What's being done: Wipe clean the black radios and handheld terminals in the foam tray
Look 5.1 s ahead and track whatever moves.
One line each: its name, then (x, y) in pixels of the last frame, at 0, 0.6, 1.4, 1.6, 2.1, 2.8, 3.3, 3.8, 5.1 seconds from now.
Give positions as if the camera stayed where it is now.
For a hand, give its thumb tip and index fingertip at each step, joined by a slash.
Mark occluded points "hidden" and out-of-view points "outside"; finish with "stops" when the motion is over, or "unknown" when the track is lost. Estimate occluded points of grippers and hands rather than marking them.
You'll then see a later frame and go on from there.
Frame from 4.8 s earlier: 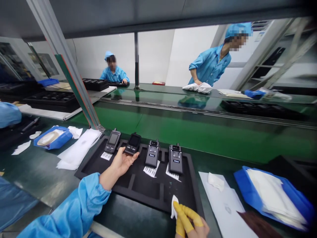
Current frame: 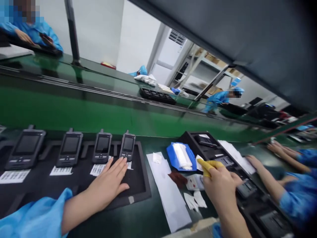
white cleaning wipe: (199, 162) (127, 141) (128, 138) (134, 142) (130, 140) (112, 145) (96, 154) (101, 143) (106, 137)
left hand: (130, 185)/(129, 168) (125, 181)/(128, 169) (126, 183)/(128, 169) (126, 183)/(129, 169) (125, 183)/(128, 169) (102, 188)/(104, 172) (99, 193)/(102, 174) (97, 190)/(101, 173) (97, 190)/(102, 172)
right hand: (207, 174)/(200, 172) (132, 146)/(127, 146) (134, 142)/(130, 142) (140, 145)/(134, 148) (136, 145)/(130, 145) (120, 146)/(111, 146) (102, 155)/(101, 157) (105, 150)/(104, 153) (113, 143)/(109, 146)

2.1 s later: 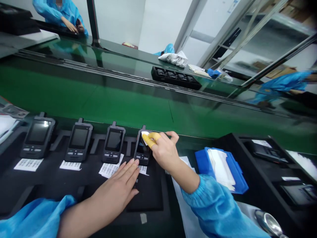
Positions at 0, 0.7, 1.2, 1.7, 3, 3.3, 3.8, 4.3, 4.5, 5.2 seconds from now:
white cleaning wipe: (145, 136) (121, 141) (104, 149) (110, 137) (116, 129) (123, 130) (132, 132) (109, 174) (105, 154) (76, 134)
left hand: (136, 187)/(140, 171) (107, 192)/(111, 171) (106, 193)/(109, 172) (104, 190)/(109, 171) (103, 190)/(109, 171) (103, 191)/(110, 171) (102, 190)/(110, 171) (98, 194)/(106, 175) (76, 199)/(84, 179) (68, 193)/(76, 174)
right hand: (152, 143)/(145, 142) (131, 144)/(120, 143) (110, 152)/(109, 153) (114, 146)/(113, 148) (123, 138)/(119, 140) (129, 135)/(124, 139) (139, 139)/(130, 139) (120, 172)/(113, 173) (117, 160)/(102, 158) (80, 143)/(82, 147)

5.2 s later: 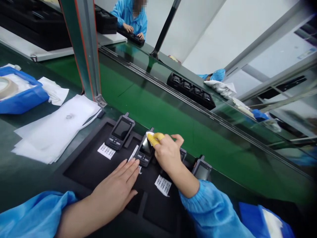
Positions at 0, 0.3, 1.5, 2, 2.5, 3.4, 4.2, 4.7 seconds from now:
white cleaning wipe: (149, 135) (143, 146) (140, 154) (148, 152) (132, 127) (124, 133) (124, 150) (126, 135)
left hand: (135, 187)/(141, 172) (134, 186)/(140, 171) (135, 183)/(140, 172) (103, 168)/(102, 163) (110, 169)/(113, 153) (108, 168)/(113, 154) (106, 169)/(113, 151) (96, 162)/(94, 136)
right hand: (154, 146)/(150, 148) (150, 151)/(145, 149) (144, 164)/(141, 165) (155, 162)/(148, 158) (135, 132)/(128, 132) (121, 136)/(119, 139) (122, 155)/(117, 153) (125, 138)/(118, 137)

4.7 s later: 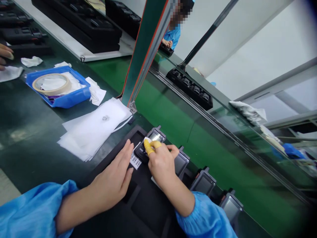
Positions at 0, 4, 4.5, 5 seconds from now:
white cleaning wipe: (147, 141) outside stops
black foam tray: (151, 202) hidden (271, 166) (271, 166)

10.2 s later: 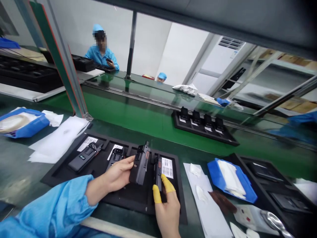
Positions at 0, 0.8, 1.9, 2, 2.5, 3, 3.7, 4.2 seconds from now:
black radio with belt clip: (158, 172) (168, 172) (169, 185) (167, 186) (172, 170) (165, 159) stops
black radio with belt clip: (140, 165) (139, 164) (142, 168) (142, 169) (140, 159) (144, 154) (141, 153) (141, 153)
black radio with belt clip: (115, 159) (115, 159) (115, 159) (115, 159) (115, 159) (115, 159) (115, 159) (107, 158)
black radio with belt clip: (85, 157) (85, 157) (85, 157) (85, 157) (85, 157) (85, 157) (89, 153) (84, 140)
left hand: (136, 165)/(142, 160) (141, 175)/(141, 160) (145, 190)/(137, 148) (147, 191)/(138, 149) (143, 172)/(142, 149) (146, 145)/(146, 143) (95, 158)/(89, 142) (91, 147)/(83, 136)
right hand: (156, 188)/(162, 176) (166, 184)/(174, 171) (171, 187)/(169, 177) (171, 188)/(168, 178) (173, 176)/(179, 161) (165, 160)/(168, 150) (110, 177)/(116, 168) (97, 176)/(111, 155)

